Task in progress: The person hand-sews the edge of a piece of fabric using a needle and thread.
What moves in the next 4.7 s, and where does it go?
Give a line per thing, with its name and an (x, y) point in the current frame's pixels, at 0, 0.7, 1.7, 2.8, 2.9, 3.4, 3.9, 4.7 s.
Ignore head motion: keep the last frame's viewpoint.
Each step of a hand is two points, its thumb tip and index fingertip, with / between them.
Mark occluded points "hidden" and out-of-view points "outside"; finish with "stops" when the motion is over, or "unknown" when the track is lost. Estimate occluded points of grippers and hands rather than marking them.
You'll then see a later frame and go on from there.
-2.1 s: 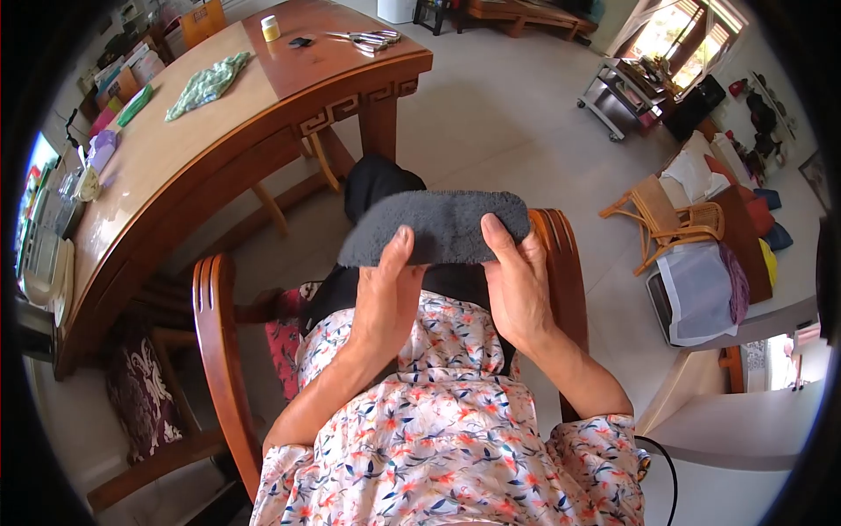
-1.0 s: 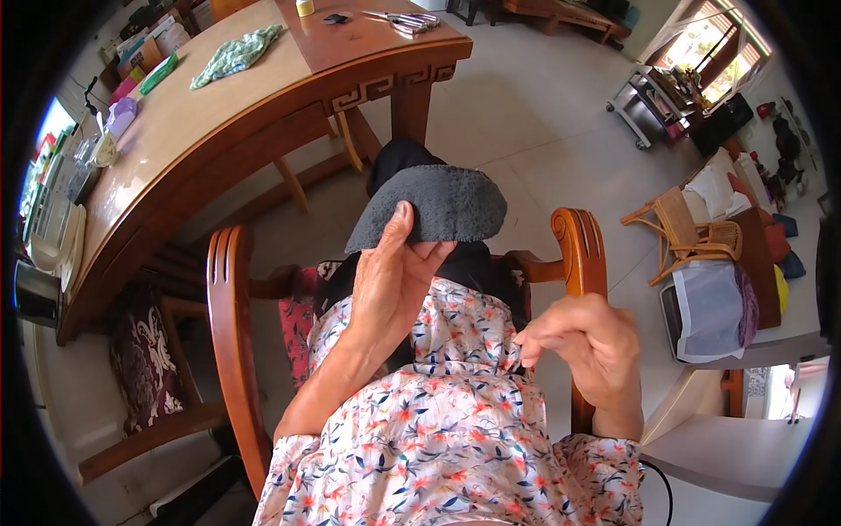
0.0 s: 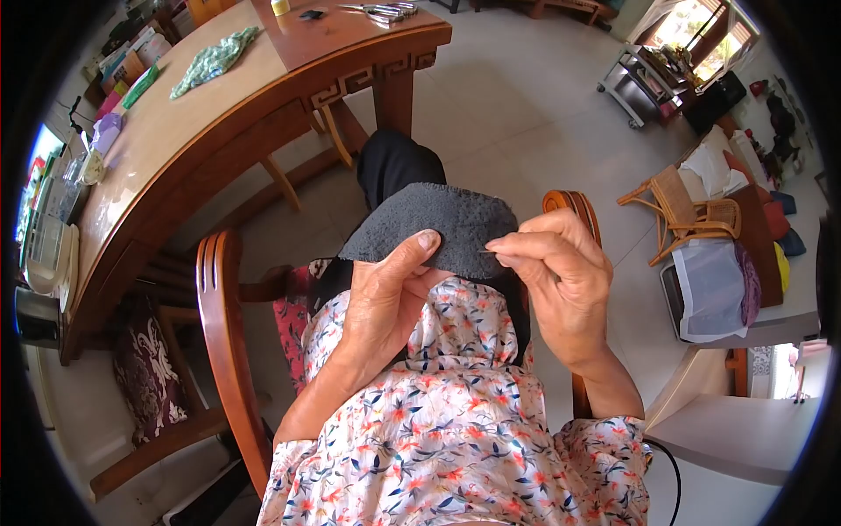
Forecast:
dark gray fabric piece: (434, 226) (433, 230) (430, 233) (417, 236) (426, 235) (415, 236) (442, 239) (426, 234)
sewing needle with dark thread: (485, 251) (467, 242) (467, 250) (454, 252) (459, 267) (452, 250) (455, 248) (460, 245)
left hand: (424, 241)/(424, 233) (428, 245)/(430, 235) (429, 250)/(436, 240) (447, 258)/(448, 247) (453, 265)/(453, 254) (447, 259)/(445, 245) (446, 254)/(444, 242) (428, 251)/(435, 252)
right hand: (504, 256)/(502, 243) (493, 255)/(488, 237) (488, 253)/(484, 244) (470, 274)/(461, 261) (468, 285)/(457, 273) (474, 259)/(462, 250) (656, 214)/(647, 197) (486, 261)/(478, 244)

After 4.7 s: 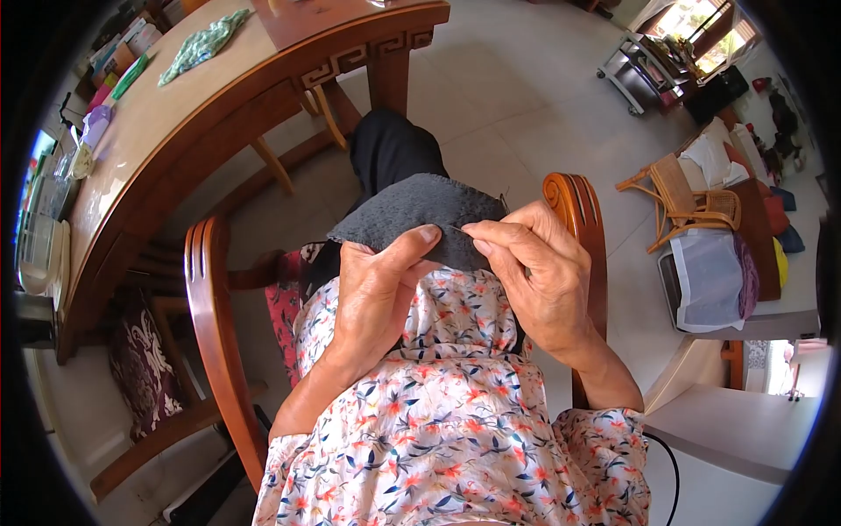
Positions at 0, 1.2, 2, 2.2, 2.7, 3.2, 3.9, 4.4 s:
dark gray fabric piece: (422, 216) (415, 216) (414, 216) (409, 215) (441, 227) (429, 217) (426, 212) (424, 212)
sewing needle with dark thread: (459, 227) (457, 232) (458, 236) (448, 238) (652, 221) (465, 241) (455, 230) (455, 232)
left hand: (424, 234)/(432, 235) (425, 239)/(429, 230) (440, 247)/(447, 228) (443, 242)/(446, 223) (450, 232)/(448, 240) (436, 233)/(432, 238) (412, 221)/(427, 238) (419, 230)/(429, 246)
right hand: (486, 245)/(478, 226) (474, 234)/(473, 227) (462, 234)/(480, 219) (465, 250)/(458, 234) (646, 215)/(647, 187) (494, 249)/(486, 232) (477, 247)/(472, 229) (477, 238)/(474, 228)

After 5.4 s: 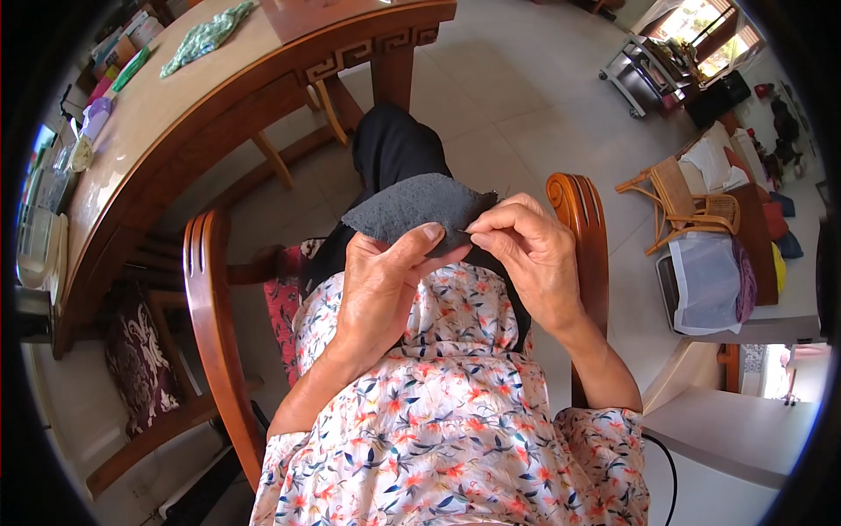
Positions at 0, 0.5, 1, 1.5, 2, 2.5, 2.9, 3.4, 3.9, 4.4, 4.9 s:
dark gray fabric piece: (420, 209) (408, 207) (426, 216) (424, 217) (437, 218) (431, 219) stops
sewing needle with dark thread: (465, 233) (449, 230) (495, 218) (589, 219) (705, 228) (459, 236) (458, 232) (457, 231) (455, 232) stops
left hand: (427, 232)/(437, 216) (442, 235)/(445, 216) (448, 234)/(453, 216) (447, 243)/(453, 227) (442, 228)/(443, 224) (417, 231)/(426, 244) (402, 223)/(414, 237) (400, 224)/(413, 236) (424, 229)/(432, 243) (422, 235)/(430, 246) (423, 237)/(431, 248)
right hand: (478, 237)/(481, 227) (474, 242)/(467, 224) (504, 223)/(507, 210) (507, 233)/(502, 232) (698, 236)/(690, 216) (483, 251)/(475, 233) (482, 248)/(478, 232) (480, 242)/(478, 232) (473, 239)/(478, 234) stops

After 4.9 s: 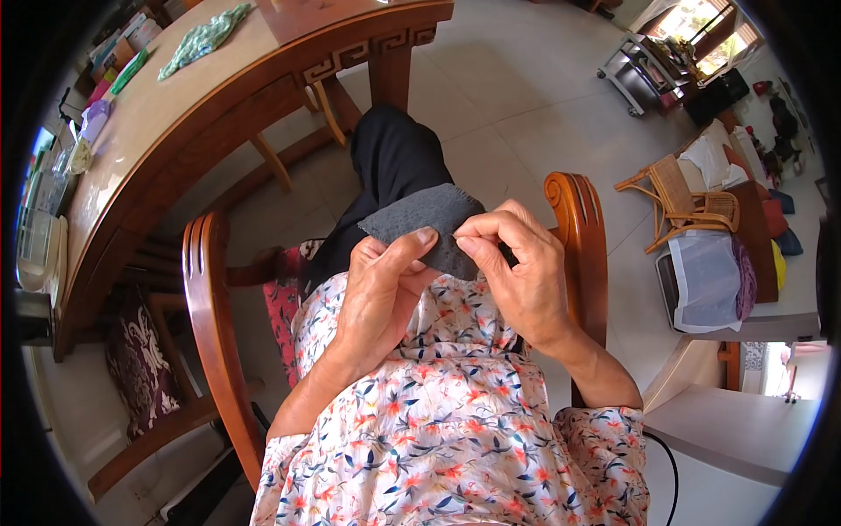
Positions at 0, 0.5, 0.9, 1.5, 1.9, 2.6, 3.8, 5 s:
dark gray fabric piece: (426, 221) (424, 220) (412, 214) (407, 219) (452, 239) (439, 226) (435, 220) (427, 218)
sewing needle with dark thread: (452, 237) (456, 238) (447, 232) (444, 237) (541, 180) (492, 229) (457, 233) (455, 237)
left hand: (421, 237)/(429, 248) (426, 237)/(435, 247) (427, 235)/(433, 255) (436, 245)/(433, 262) (458, 248)/(467, 236) (444, 239)/(454, 239) (427, 232)/(439, 248) (428, 233)/(436, 255)
right hand: (466, 237)/(471, 236) (462, 238)/(471, 237) (453, 238)/(465, 235) (458, 240)/(457, 227) (545, 190)/(532, 185) (508, 230)/(507, 229) (481, 249)/(475, 231) (472, 239)/(471, 237)

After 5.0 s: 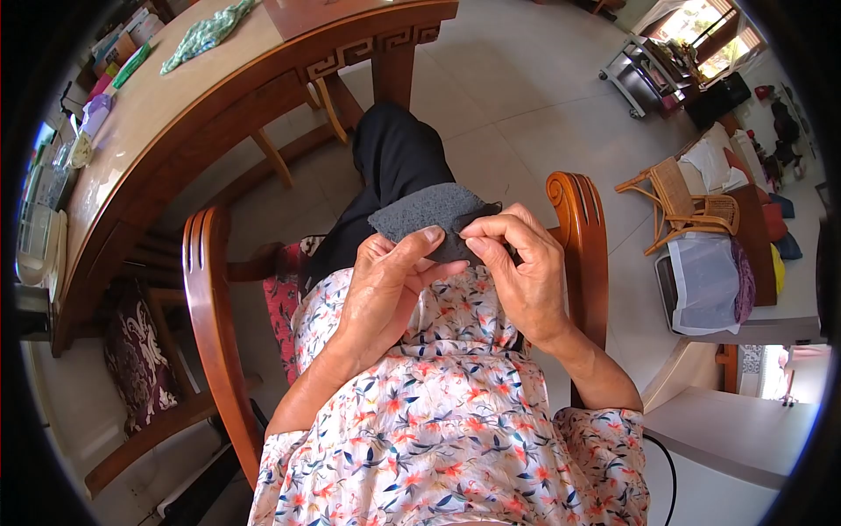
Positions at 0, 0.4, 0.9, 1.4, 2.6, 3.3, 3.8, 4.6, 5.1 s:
dark gray fabric piece: (431, 214) (427, 214) (411, 219) (453, 232) (434, 222) (432, 219) (433, 217) (424, 219) (460, 245)
sewing needle with dark thread: (459, 234) (455, 243) (451, 237) (630, 189) (460, 233) (459, 237) (459, 240) (576, 200) (664, 174)
left hand: (431, 229)/(440, 252) (436, 245)/(446, 263) (442, 248)/(440, 250) (457, 245)/(466, 233) (445, 233)/(448, 233) (437, 235)/(447, 244) (430, 234)/(442, 239) (449, 248)/(438, 250) (429, 260)/(436, 263)
right hand: (476, 236)/(474, 234) (459, 240)/(473, 235) (469, 242)/(460, 228) (648, 190)/(639, 167) (483, 248)/(479, 234) (476, 244)/(474, 238) (466, 244)/(475, 240) (487, 221)/(488, 224) (662, 177)/(647, 156)

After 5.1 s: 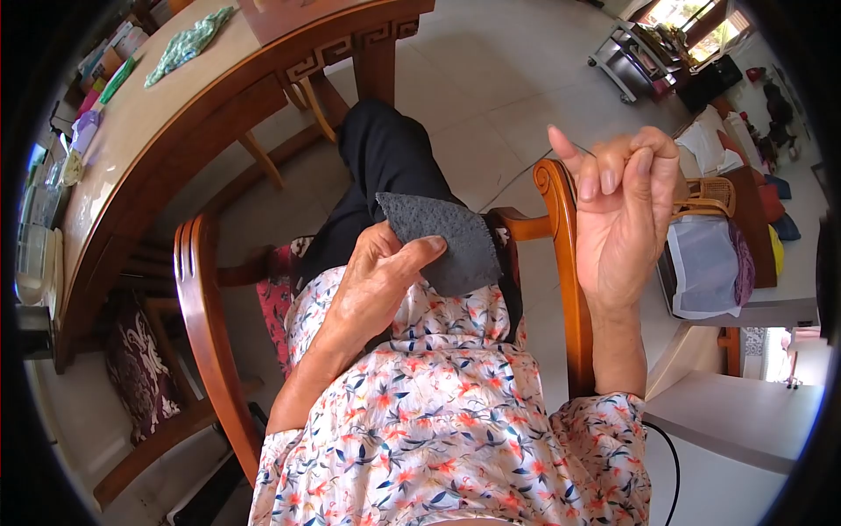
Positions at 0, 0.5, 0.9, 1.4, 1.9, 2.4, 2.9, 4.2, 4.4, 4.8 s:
dark gray fabric piece: (443, 238) (418, 237) (420, 192) (417, 201) (426, 204) (416, 204) (414, 203) (406, 203) (399, 201) (413, 207)
sewing needle with dark thread: (647, 153) (621, 164) (599, 174) (572, 187) (502, 205) (445, 222) (443, 220) (445, 235) (437, 229) hidden
left hand: (412, 255)/(419, 258) (407, 167)/(430, 180) (406, 191)/(417, 185) (411, 217)/(419, 225) (405, 214)/(410, 242) (403, 215)/(403, 254) (403, 229)/(417, 249) (431, 233)/(437, 248) (423, 242)/(414, 268) (436, 242)/(439, 252)
right hand: (646, 156)/(628, 135) (463, 214)/(474, 214) (472, 190)/(485, 205) (589, 186)/(579, 168) (579, 218)/(577, 222) (470, 239)/(463, 219) (469, 235)/(464, 218) (445, 238)/(458, 221) (453, 232)/(445, 220) (459, 260)/(462, 249)

